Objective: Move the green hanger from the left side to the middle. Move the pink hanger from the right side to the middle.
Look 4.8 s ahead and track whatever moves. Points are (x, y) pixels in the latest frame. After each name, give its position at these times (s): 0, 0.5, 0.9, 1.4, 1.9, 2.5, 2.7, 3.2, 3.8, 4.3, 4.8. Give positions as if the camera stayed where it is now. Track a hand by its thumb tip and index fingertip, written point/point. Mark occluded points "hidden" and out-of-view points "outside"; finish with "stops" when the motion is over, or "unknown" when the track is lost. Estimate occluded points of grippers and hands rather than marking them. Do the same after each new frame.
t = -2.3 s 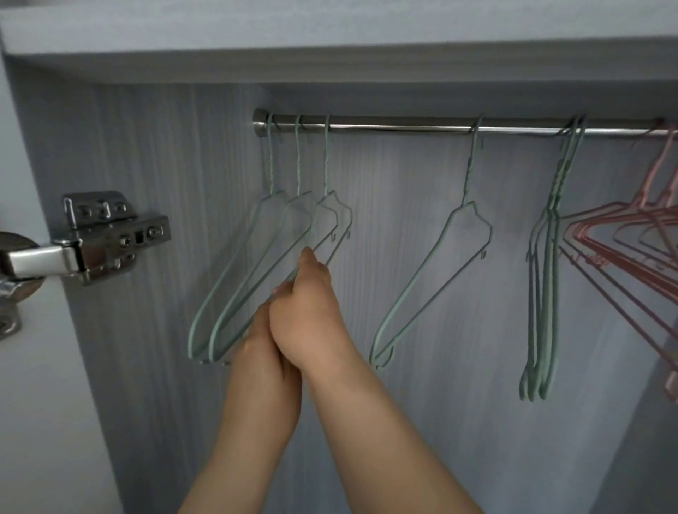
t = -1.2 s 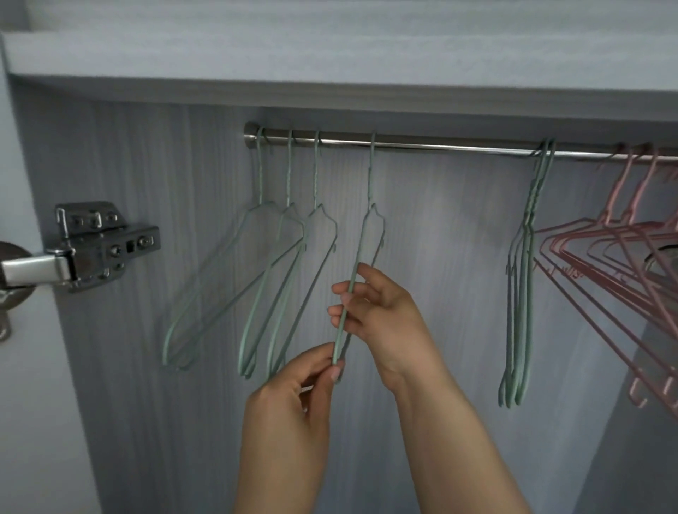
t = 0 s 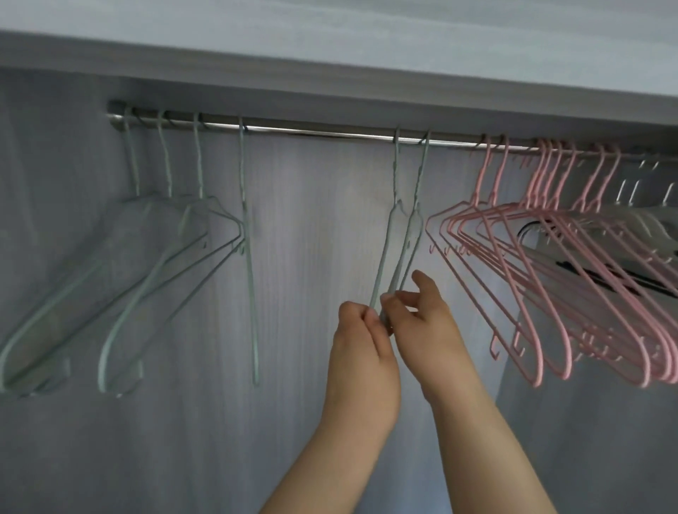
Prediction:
green wire hanger: (387, 265) (288, 282) (274, 282) (270, 283) (270, 281) (266, 282) (267, 282) (280, 283) stops
green wire hanger: (408, 260) (378, 277) (327, 279) (325, 280) (330, 283) (323, 284) (313, 284) (320, 282) stops
pink wire hanger: (493, 281) (493, 281) (493, 281) (493, 281) (493, 281) (493, 281) (493, 281) (493, 281) (509, 285) (476, 272) (486, 270)
pink wire hanger: (516, 281) (516, 281) (516, 281) (516, 281) (516, 281) (516, 281) (516, 281) (516, 281) (516, 281) (523, 261) (502, 276)
left hand: (365, 301)/(381, 319) (285, 319)/(300, 345) (266, 320)/(283, 341) (253, 320)/(274, 342) (252, 320)/(273, 343) (250, 317)/(271, 344) (254, 316)/(273, 346) (326, 335)/(255, 289) (562, 359)/(514, 296) (497, 303)/(471, 258) (447, 329)/(461, 319)
right hand: (387, 291)/(411, 261) (376, 286)/(375, 261) (326, 287)/(321, 261) (319, 284)/(327, 258) (329, 286)/(320, 273) (324, 287)/(314, 269) (314, 287)/(306, 263) (494, 273)/(493, 235) (511, 298)/(503, 256) (514, 291)/(496, 273) (465, 318)/(468, 267)

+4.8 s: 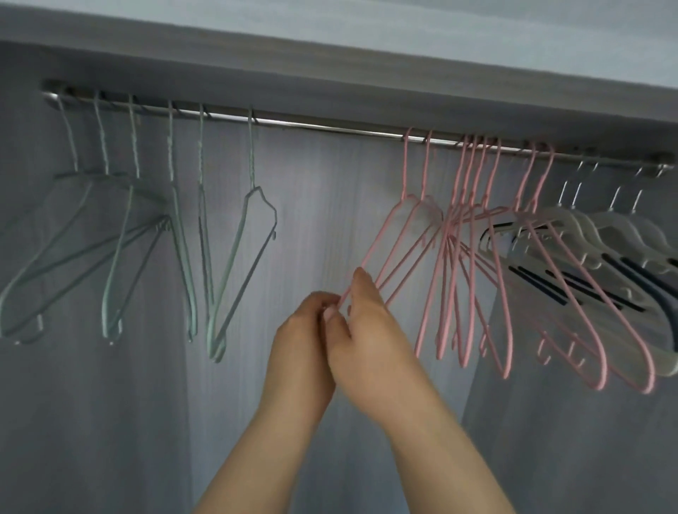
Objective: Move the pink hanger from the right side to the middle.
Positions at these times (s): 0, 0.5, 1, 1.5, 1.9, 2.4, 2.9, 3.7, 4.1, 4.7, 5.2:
green wire hanger: (242, 265) (242, 265) (242, 265) (242, 265) (242, 265) (242, 265) (242, 265) (242, 265) (242, 265) (228, 250) (214, 252)
pink wire hanger: (381, 260) (382, 259) (311, 247) (280, 267) (257, 268) (244, 261) stops
pink wire hanger: (408, 260) (408, 260) (408, 260) (408, 260) (408, 260) (408, 260) (383, 267) (302, 264) (290, 260) stops
left hand: (333, 315)/(347, 306) (349, 342)/(373, 317) (303, 338)/(303, 311) (261, 360)/(267, 329) (241, 348)/(214, 298) (294, 346)/(307, 299) (347, 322)/(334, 263) (243, 343)/(261, 288) (100, 258)/(111, 219) (162, 251)/(168, 252) (158, 263)/(173, 276)
right hand: (335, 301)/(357, 254) (347, 316)/(366, 254) (281, 275)/(275, 226) (247, 296)/(245, 251) (211, 280)/(240, 220) (403, 282)/(422, 256) (367, 265)/(374, 253) (270, 263)/(286, 229) (250, 250)/(285, 207) (210, 265)/(205, 231) (231, 301)/(211, 270)

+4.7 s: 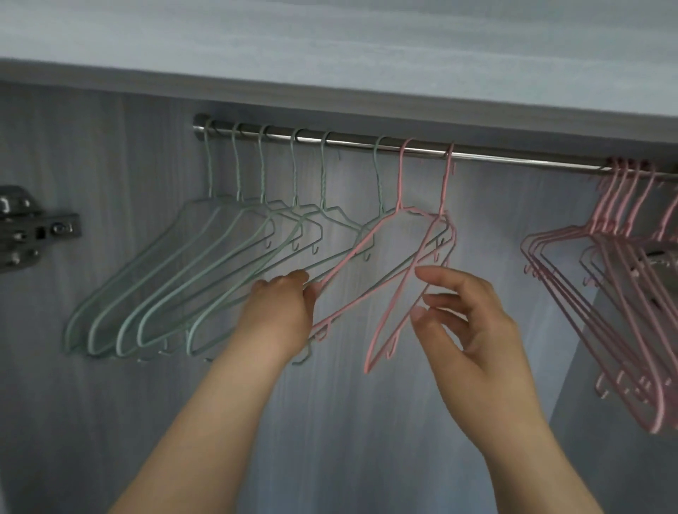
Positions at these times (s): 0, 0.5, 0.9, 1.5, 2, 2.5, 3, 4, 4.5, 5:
green wire hanger: (355, 276) (345, 278) (336, 278) (325, 283) stops
pink wire hanger: (599, 318) (599, 318) (599, 318) (599, 318) (645, 311) (537, 290) (517, 306) (483, 307) stops
pink wire hanger: (614, 316) (614, 316) (614, 316) (614, 316) (614, 316) (614, 316) (614, 316) (626, 312) (533, 302) (538, 307)
left hand: (310, 279)/(305, 277) (304, 290)/(324, 304) (296, 285)/(316, 299) (496, 333)/(524, 287) (657, 363)/(650, 325) (600, 409)/(625, 367) (551, 413)/(541, 351) outside (604, 404)/(635, 392) (586, 402)/(603, 403)
right hand: (411, 307)/(410, 274) (416, 341)/(409, 312) (411, 350)/(400, 321) (677, 358)/outside outside (582, 333)/(554, 274) (570, 319)/(576, 253) outside (591, 359)/(584, 348) (595, 345)/(585, 326)

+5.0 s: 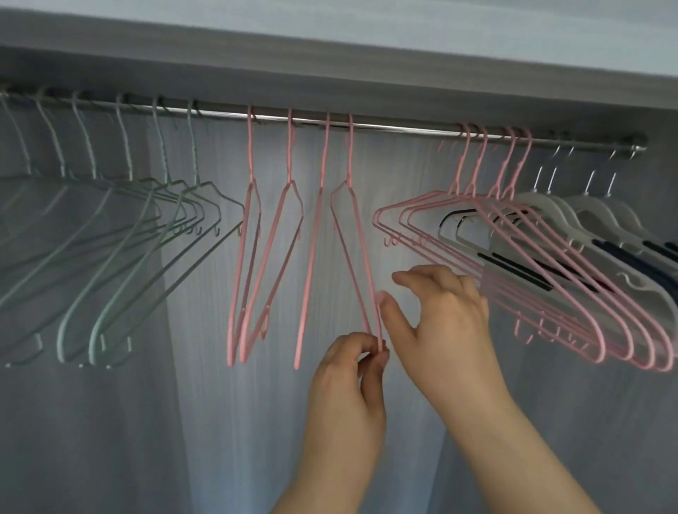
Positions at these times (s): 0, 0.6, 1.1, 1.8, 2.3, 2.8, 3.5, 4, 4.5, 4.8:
pink wire hanger: (358, 265) (372, 265) (390, 272) stops
pink wire hanger: (493, 265) (474, 252) (469, 266) (446, 268) (418, 277) stops
pink wire hanger: (519, 267) (519, 267) (519, 267) (519, 267) (487, 249) (491, 267) (462, 273) (476, 281) stops
pink wire hanger: (546, 273) (546, 273) (546, 273) (546, 273) (546, 273) (546, 273) (546, 273) (546, 273) (522, 277) (521, 275)
left hand: (379, 348)/(393, 347) (397, 350)/(402, 355) (509, 400)/(508, 346) (509, 358)/(533, 355) (486, 376)/(461, 314) (552, 355)/(539, 316) (494, 362)/(514, 343) (561, 436)/(519, 391) (567, 372)/(564, 324) (572, 380)/(588, 348)
right hand: (382, 294)/(393, 278) (525, 293)/(539, 240) (518, 293)/(505, 284) (470, 276)/(465, 291) (481, 259)/(477, 234) (539, 296)/(523, 295) (464, 294)/(445, 278) (592, 294)/(585, 233) (544, 305)/(533, 272) (552, 299)/(537, 264)

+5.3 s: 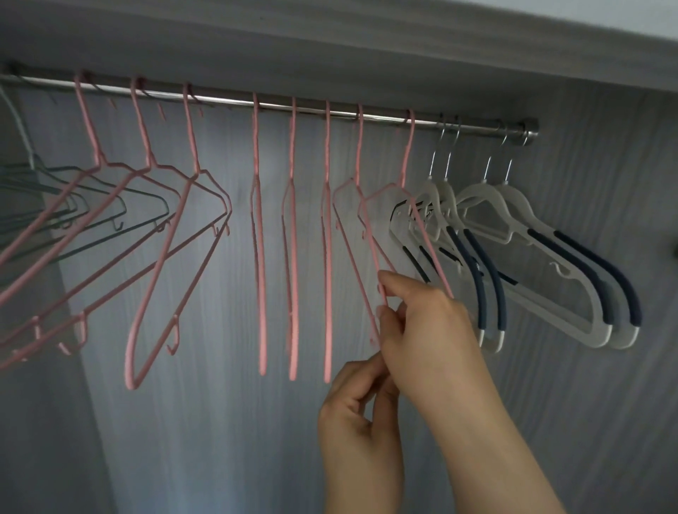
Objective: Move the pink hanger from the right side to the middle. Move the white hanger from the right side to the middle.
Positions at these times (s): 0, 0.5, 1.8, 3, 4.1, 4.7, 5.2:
pink wire hanger: (363, 270) (385, 270) stops
pink wire hanger: (415, 260) (422, 267) (407, 263) (403, 272) stops
white hanger with navy grips: (445, 249) (445, 249) (445, 249) (477, 243) (450, 246) (455, 254) (455, 254)
white hanger with navy grips: (466, 252) (466, 252) (466, 252) (466, 252) (466, 252) (510, 244) (494, 244)
left hand: (404, 383)/(416, 351) (420, 384)/(365, 333) (470, 367)/(482, 349) (561, 344)/(527, 305) (534, 370)/(534, 333) (542, 371)/(514, 342) (548, 345)/(550, 342)
right hand: (392, 296)/(378, 280) (451, 266)/(447, 220) (439, 273)/(412, 265) (542, 277)/(535, 243) (491, 254)/(472, 262) (530, 263)/(523, 234) (528, 268)/(528, 235)

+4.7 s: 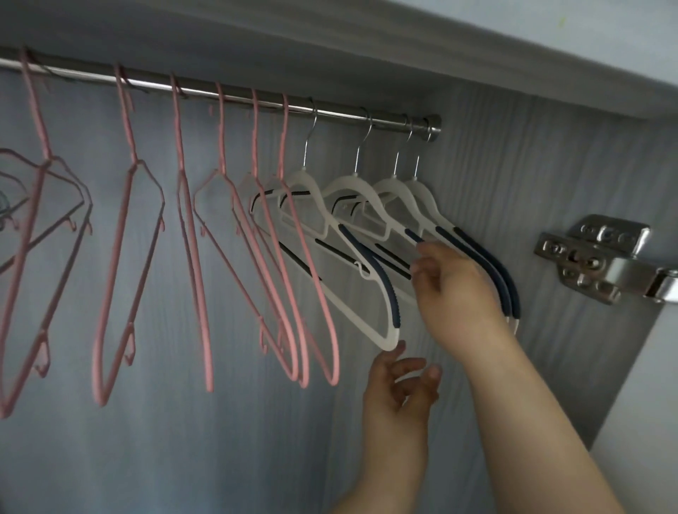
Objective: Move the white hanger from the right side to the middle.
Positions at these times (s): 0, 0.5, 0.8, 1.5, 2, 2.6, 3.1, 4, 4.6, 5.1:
white hanger with navy grips: (387, 244) (377, 244) (379, 248) (367, 253) (366, 256) (366, 256) (366, 256) (366, 256) (366, 256) (338, 259)
white hanger with navy grips: (434, 238) (434, 238) (434, 238) (434, 238) (422, 244) (397, 247) (398, 243) (405, 250) (402, 248) (408, 248)
left hand: (434, 368)/(411, 340) (442, 341)/(442, 338) (414, 321)/(413, 310) (417, 327)/(416, 311) (391, 332)/(398, 325) (446, 338)/(446, 321) (457, 337)/(447, 315) (445, 353)/(451, 335) (392, 371)/(381, 368) (345, 361)/(351, 360)
right hand: (421, 260)/(419, 231) (421, 265)/(424, 232) (422, 273)/(420, 248) (411, 276)/(389, 257) (451, 268)/(450, 225) (435, 261)/(409, 236) (434, 260)/(409, 237) (437, 260)/(420, 225) (415, 257)/(424, 228) (335, 264)/(351, 223)

